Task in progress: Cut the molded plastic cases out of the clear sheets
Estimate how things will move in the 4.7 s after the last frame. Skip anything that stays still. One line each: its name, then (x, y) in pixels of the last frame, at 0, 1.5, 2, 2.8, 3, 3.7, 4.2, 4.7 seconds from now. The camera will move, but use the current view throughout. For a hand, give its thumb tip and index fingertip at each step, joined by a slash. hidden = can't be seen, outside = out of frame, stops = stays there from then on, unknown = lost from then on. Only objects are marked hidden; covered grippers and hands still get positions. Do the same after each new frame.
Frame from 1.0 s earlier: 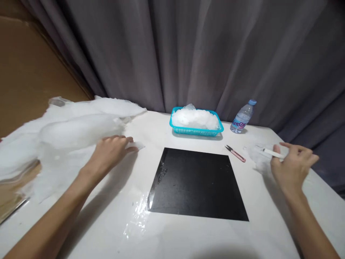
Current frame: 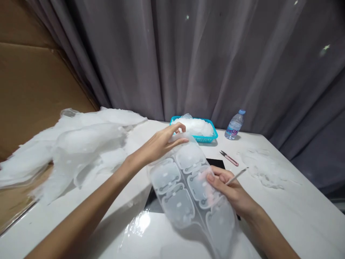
white flat tweezers: (236, 176) (228, 171) (198, 211) (222, 169) (223, 173) (224, 176) (221, 183) (221, 160)
clear sheet of molded cases: (190, 193) (186, 189) (181, 195) (190, 193) stops
left hand: (188, 141)/(186, 136) (193, 155)/(192, 151) (185, 169)/(182, 151) (202, 181)/(203, 170) (202, 181)/(202, 169) (203, 182)/(202, 166) (203, 182)/(202, 166) (203, 181)/(195, 150)
right hand: (207, 174)/(200, 181) (213, 168)/(217, 165) (206, 210)/(204, 210) (208, 168)/(207, 175) (205, 173)/(204, 175) (208, 173)/(206, 176) (206, 178)/(200, 176) (210, 153)/(206, 153)

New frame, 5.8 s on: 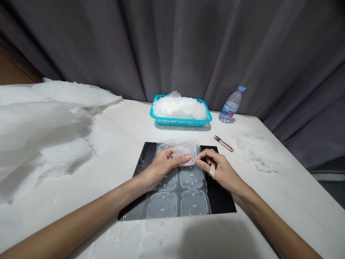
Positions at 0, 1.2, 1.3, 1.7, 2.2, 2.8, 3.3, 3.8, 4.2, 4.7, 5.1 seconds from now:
white flat tweezers: (212, 169) (218, 173) (218, 174) (218, 178) (217, 180) (211, 164) (214, 194) (213, 139) (173, 188) (201, 220) (244, 233)
clear sheet of molded cases: (178, 189) (180, 189) (180, 189) (180, 189) (180, 189) (184, 186) (178, 187) (180, 166) (168, 165) (165, 194) (194, 198)
left hand: (192, 156)/(191, 157) (195, 160)/(193, 160) (194, 160)/(193, 161) (193, 161)/(192, 162) (193, 160)/(192, 162) (189, 155)/(179, 145) (179, 134)/(177, 134) (153, 152)/(154, 155) (141, 155)/(133, 156) (136, 199)/(130, 202) (173, 207)/(162, 192)
right hand: (195, 162)/(195, 164) (200, 163)/(199, 165) (200, 164)/(199, 165) (199, 164)/(200, 166) (199, 162)/(199, 165) (202, 150)/(202, 153) (206, 211)/(210, 196) (211, 140)/(207, 142) (167, 178)/(171, 168) (197, 193)/(193, 201) (229, 214)/(218, 212)

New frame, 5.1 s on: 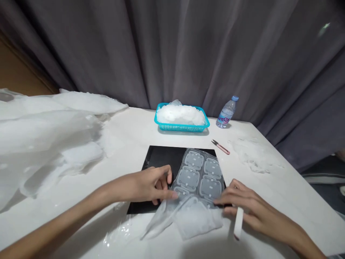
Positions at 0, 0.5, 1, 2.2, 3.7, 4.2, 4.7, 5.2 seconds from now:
white flat tweezers: (238, 222) (205, 175) (215, 236) (218, 163) (219, 145) (225, 167) (213, 160) (208, 148)
clear sheet of molded cases: (195, 193) (193, 194) (190, 193) (188, 187) (189, 185) stops
translucent molded plastic case: hidden hidden hidden hidden (196, 140) (191, 159) (192, 158) (193, 162)
left hand: (178, 198)/(167, 187) (179, 216)/(174, 213) (188, 186)/(187, 158) (198, 171)/(196, 157) (199, 172)/(188, 140) (196, 153)/(186, 149) (197, 158)/(186, 149) (196, 157)/(187, 154)
right hand: (226, 206)/(216, 206) (207, 166)/(202, 163) (202, 231)/(204, 223) (200, 165)/(199, 166) (205, 134)/(201, 135) (205, 160)/(195, 158) (201, 155)/(199, 156) (196, 146)/(194, 146)

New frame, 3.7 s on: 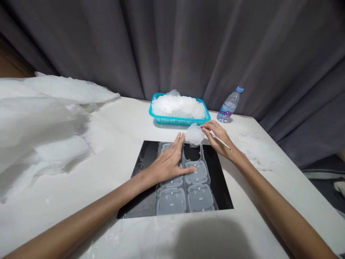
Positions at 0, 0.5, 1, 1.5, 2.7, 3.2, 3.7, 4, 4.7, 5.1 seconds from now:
white flat tweezers: (220, 141) (227, 167) (213, 158) (207, 145) (205, 150) (210, 153) (223, 157) (215, 174) (225, 177) (218, 178)
translucent molded plastic case: (195, 135) (189, 157) (190, 155) (191, 160) (185, 159) (188, 164) (190, 166) (191, 163) (193, 164) (192, 168)
left hand: (197, 171)/(186, 135) (194, 150)/(184, 145) (195, 156)/(184, 146) (195, 155)/(184, 151) (193, 157)/(185, 152) (193, 162)/(190, 165) (196, 161)/(190, 159) (195, 162)/(191, 160) (196, 163)/(192, 162) (196, 168)/(197, 168)
right hand: (205, 129)/(200, 130) (205, 160)/(194, 156) (201, 152)/(198, 153) (195, 143)/(193, 142) (193, 153)/(192, 155) (196, 156)/(193, 154) (209, 149)/(203, 144) (199, 165)/(199, 164) (206, 162)/(205, 163) (201, 165)/(196, 162)

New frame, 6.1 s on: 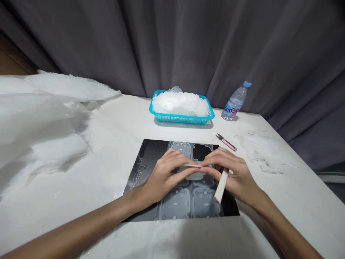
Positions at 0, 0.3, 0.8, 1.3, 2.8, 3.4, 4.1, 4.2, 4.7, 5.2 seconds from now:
white flat tweezers: (222, 185) (226, 181) (233, 182) (232, 173) (209, 167) stops
translucent molded plastic case: (194, 170) (195, 171) (195, 171) (194, 175) (188, 173) stops
pink thread snips: (226, 142) (226, 142) (226, 142) (226, 142) (211, 154) (207, 163) stops
right hand: (203, 171)/(201, 167) (203, 171)/(203, 161) (205, 172)/(207, 161) (204, 167)/(205, 156) (213, 155)/(211, 163) (213, 165)/(198, 159) (212, 166)/(197, 159) (212, 166)/(197, 159) (211, 167)/(196, 160) (212, 167)/(197, 163)

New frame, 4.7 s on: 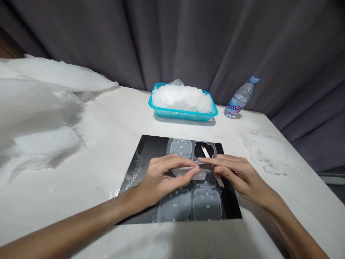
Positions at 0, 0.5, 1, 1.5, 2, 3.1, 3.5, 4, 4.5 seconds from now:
pink thread snips: (211, 166) (211, 166) (212, 166) (211, 168) (212, 168) (213, 167) (212, 169) (211, 169) (223, 148)
left hand: (194, 172)/(196, 169) (194, 171)/(197, 169) (195, 172)/(198, 170) (196, 174)/(199, 172) (198, 173)/(200, 173) (199, 175)/(200, 175) (199, 176)/(199, 175) (200, 178)/(201, 175) (200, 174)/(200, 173)
right hand: (215, 167)/(199, 159) (216, 167)/(200, 162) (218, 167)/(202, 161) (219, 169)/(202, 161) (220, 170)/(203, 163) (219, 169)/(207, 167) (218, 169)/(206, 169) (218, 171)/(208, 171) (226, 150)/(220, 154)

